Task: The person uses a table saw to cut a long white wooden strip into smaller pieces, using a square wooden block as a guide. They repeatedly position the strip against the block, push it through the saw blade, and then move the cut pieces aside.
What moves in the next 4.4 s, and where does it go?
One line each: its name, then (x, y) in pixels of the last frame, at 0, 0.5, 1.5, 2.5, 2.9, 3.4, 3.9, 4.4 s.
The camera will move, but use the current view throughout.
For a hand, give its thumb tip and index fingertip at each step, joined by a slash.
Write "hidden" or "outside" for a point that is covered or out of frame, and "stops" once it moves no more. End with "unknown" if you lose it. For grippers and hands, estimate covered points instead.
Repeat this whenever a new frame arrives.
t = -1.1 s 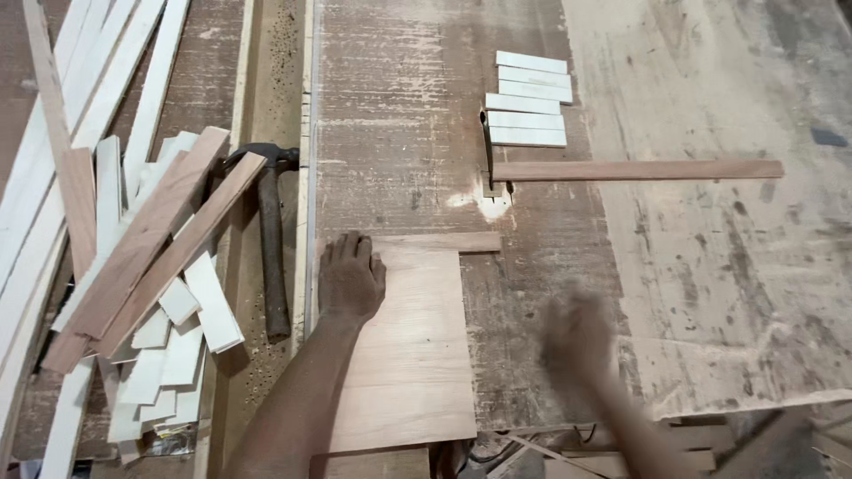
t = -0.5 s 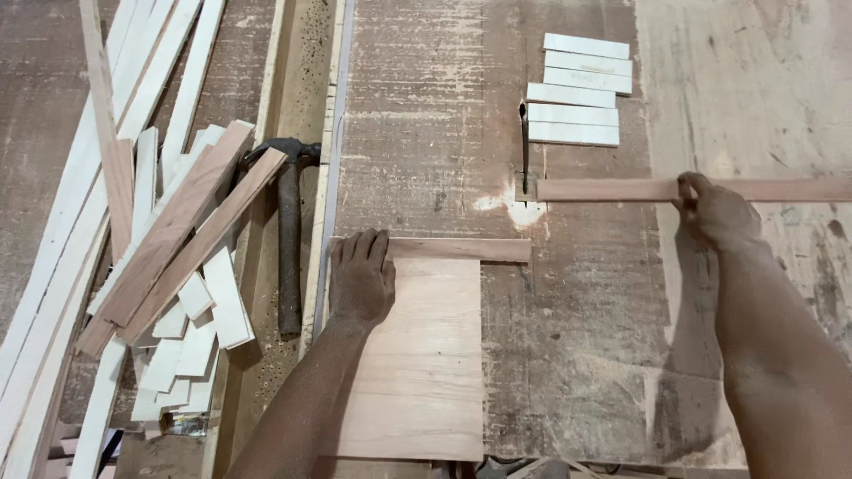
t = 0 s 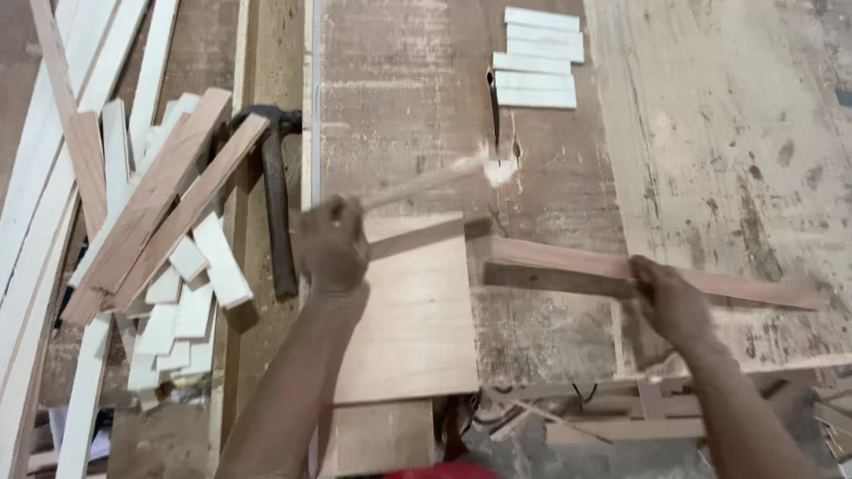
square plywood guide block: (397, 306) (392, 314) (400, 309) (402, 254) (400, 225) (409, 304) (400, 313) (400, 313)
short reddish wooden slat: (403, 189) (183, 199) stops
long reddish wooden strip: (652, 274) (518, 248) (508, 208) (491, 157) (487, 135) (589, 141) stops
short reddish wooden slat: hidden hidden hidden hidden hidden (434, 204) (421, 221) (351, 290)
left hand: (357, 211)/(353, 206) (205, 233)/(199, 225) (373, 234)/(389, 200) (388, 171)/(380, 158) (387, 144)/(378, 130) (395, 219)/(387, 209) (386, 227)/(386, 219) (308, 367)/(296, 353)
right hand: (637, 290)/(633, 261) (459, 335)/(468, 294) (441, 403)/(454, 350) (436, 336)/(450, 288) (432, 306)/(447, 257) (447, 396)/(461, 347) (585, 406)/(577, 397) (571, 372)/(560, 363)

